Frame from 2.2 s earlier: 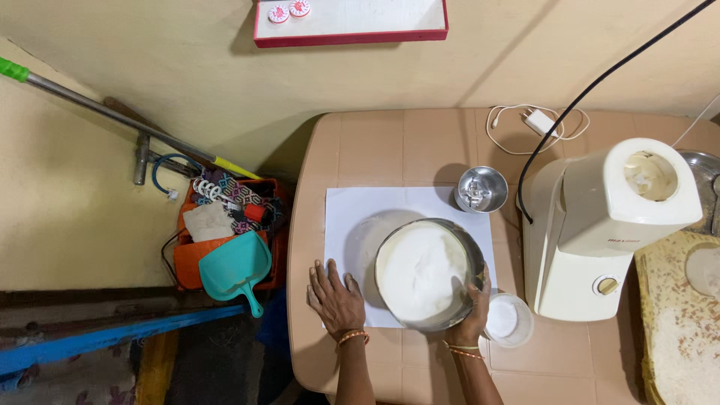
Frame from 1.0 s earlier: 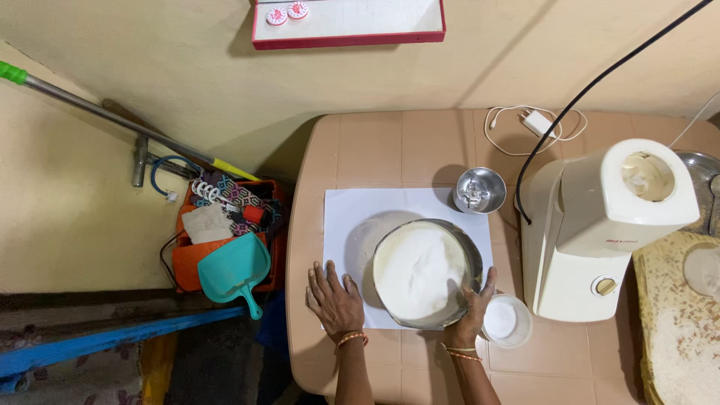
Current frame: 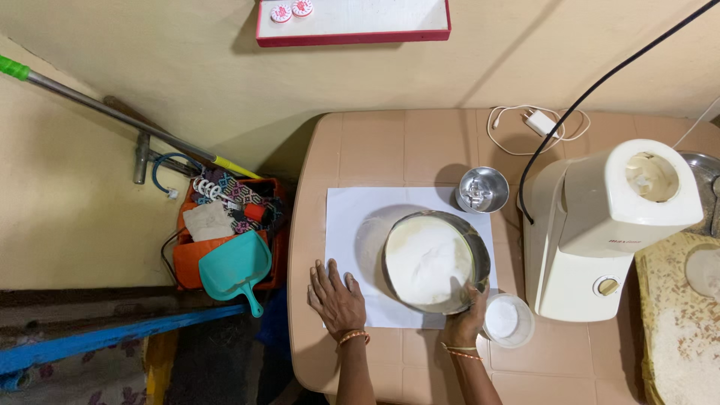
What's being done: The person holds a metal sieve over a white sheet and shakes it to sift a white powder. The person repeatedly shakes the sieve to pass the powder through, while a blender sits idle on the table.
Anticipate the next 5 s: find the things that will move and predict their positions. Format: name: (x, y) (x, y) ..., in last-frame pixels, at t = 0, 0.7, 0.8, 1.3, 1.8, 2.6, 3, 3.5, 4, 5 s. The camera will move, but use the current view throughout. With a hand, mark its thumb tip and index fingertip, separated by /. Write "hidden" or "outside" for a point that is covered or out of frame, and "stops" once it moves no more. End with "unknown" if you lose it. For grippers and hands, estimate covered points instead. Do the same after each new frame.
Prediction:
round metal sieve: (435, 262) (427, 265) (421, 259) (423, 281) (427, 265) (423, 279) (422, 260) (420, 264) (430, 277) (429, 261)
right hand: (473, 291)/(482, 272) (462, 291)/(459, 277) (454, 295)/(460, 273) (462, 297)/(472, 272) (461, 294)/(475, 268) (465, 292)/(470, 270) (463, 275)/(459, 263) (452, 293)/(471, 270) (468, 293)/(473, 273) (472, 280)/(475, 263)

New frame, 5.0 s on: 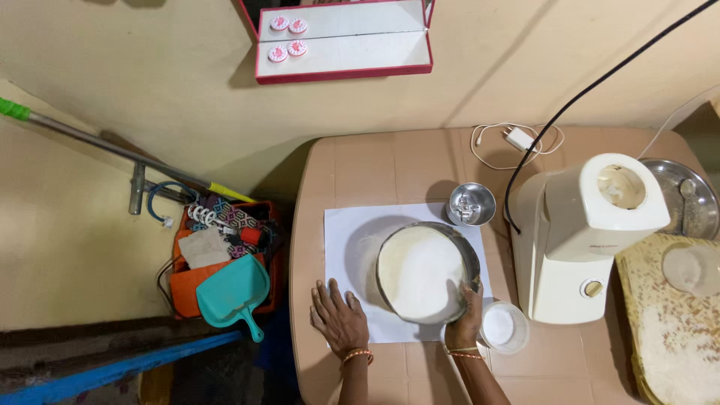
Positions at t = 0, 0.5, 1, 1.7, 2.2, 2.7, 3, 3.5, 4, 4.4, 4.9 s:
round metal sieve: (428, 272) (413, 263) (414, 274) (411, 270) (411, 281) (436, 261) (436, 262) (460, 250) (482, 249) (496, 251) (492, 254)
white paper sheet: (406, 271) (406, 271) (406, 271) (406, 271) (406, 271) (406, 271) (414, 273) (425, 280) (422, 282) (417, 276) (414, 269)
left hand: (349, 294)/(330, 280) (337, 301)/(325, 292) (365, 275)/(366, 263) (371, 261)/(362, 252) (367, 272)/(360, 249) (343, 279)/(331, 256) (344, 277)/(321, 264) (348, 248)/(349, 237) (346, 239)/(347, 238) (354, 322)/(355, 324) (375, 322)/(394, 332)
right hand: (469, 289)/(470, 272) (447, 283)/(466, 250) (457, 292)/(475, 256) (459, 279)/(458, 268) (457, 280)/(462, 258) (475, 284)/(490, 261) (480, 283)/(482, 270) (502, 274)/(504, 264) (526, 277)/(521, 270) (542, 281)/(544, 267) (536, 284)/(540, 270)

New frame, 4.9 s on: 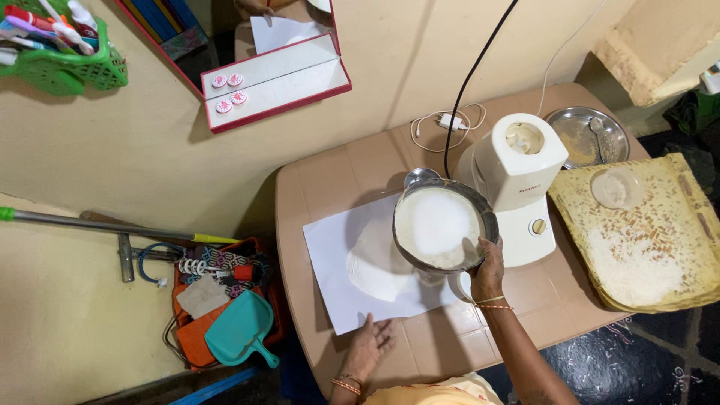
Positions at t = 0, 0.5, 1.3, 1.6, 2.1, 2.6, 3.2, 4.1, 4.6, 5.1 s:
round metal sieve: (444, 226) (439, 229) (436, 229) (439, 231) (434, 239) (406, 259) (406, 261) (410, 250) (404, 254) (401, 251)
left hand: (367, 312)/(387, 317) (391, 303)/(399, 301) (373, 297)/(382, 293) (363, 299)/(370, 294) (319, 315)/(311, 312) (346, 289)/(335, 272) (345, 291)/(338, 274) (342, 297)/(335, 276) stops
right hand: (482, 240)/(485, 228) (477, 244)/(482, 233) (472, 241)/(472, 239) (475, 245)/(472, 244) (469, 250)/(474, 239) (447, 260)/(450, 242) (448, 265)/(452, 248) (443, 268)/(451, 252) (437, 258)/(441, 245) (431, 266)/(439, 249)

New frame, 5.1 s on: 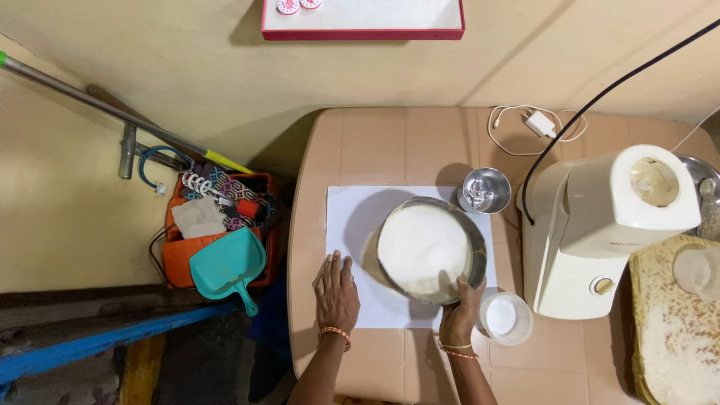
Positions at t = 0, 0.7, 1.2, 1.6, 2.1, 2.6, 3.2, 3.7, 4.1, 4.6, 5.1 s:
round metal sieve: (431, 251) (425, 253) (440, 256) (440, 251) (423, 257) (439, 253) (432, 262) (433, 246) (429, 253) (426, 271) (436, 272)
right hand: (462, 282)/(476, 263) (461, 280)/(474, 259) (474, 284)/(484, 266) (470, 285)/(483, 268) (466, 279)/(473, 260) (478, 280)/(474, 268) (472, 280)/(478, 262) (467, 282)/(478, 262) (463, 286)/(476, 267) (469, 289)/(473, 270) (464, 314)/(478, 300)

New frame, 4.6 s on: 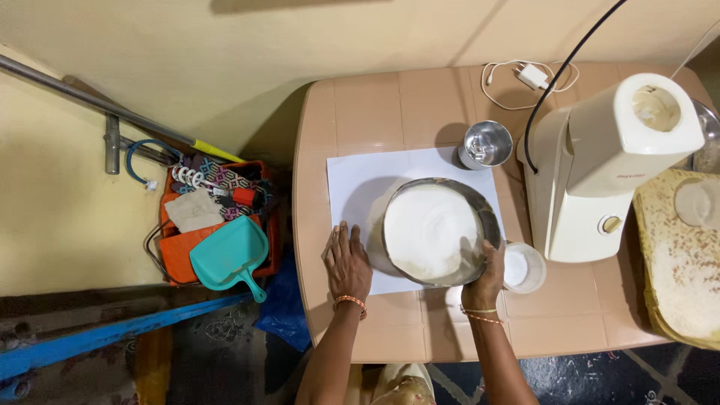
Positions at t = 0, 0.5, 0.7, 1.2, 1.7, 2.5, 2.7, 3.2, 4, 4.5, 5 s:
round metal sieve: (441, 232) (452, 232) (449, 243) (442, 224) (444, 236) (450, 221) (438, 233) (444, 222) (432, 215) (432, 230) (448, 225)
right hand: (487, 243)/(487, 226) (484, 269)/(495, 255) (488, 268)/(495, 254) (475, 264)/(497, 246) (486, 260)/(490, 246) (484, 254)/(486, 240) (481, 250)/(484, 236) (483, 253)/(478, 243) (468, 251)/(480, 232) (477, 247)/(473, 235) (489, 248)/(481, 238)

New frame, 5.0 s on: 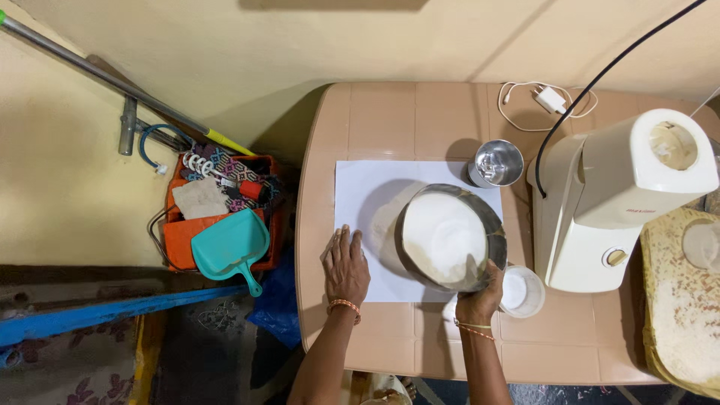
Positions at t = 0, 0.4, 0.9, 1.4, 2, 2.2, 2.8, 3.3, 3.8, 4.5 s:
round metal sieve: (450, 237) (449, 229) (437, 227) (436, 249) (442, 228) (429, 251) (447, 231) (439, 229) (428, 242) (440, 229)
right hand: (490, 263)/(482, 252) (487, 264)/(481, 257) (466, 266)/(477, 251) (481, 268)/(475, 261) (473, 268)/(470, 260) (476, 270)/(471, 264) (477, 269)/(490, 253) (463, 271)/(478, 259) (467, 273)/(468, 258) (465, 270)/(481, 254)

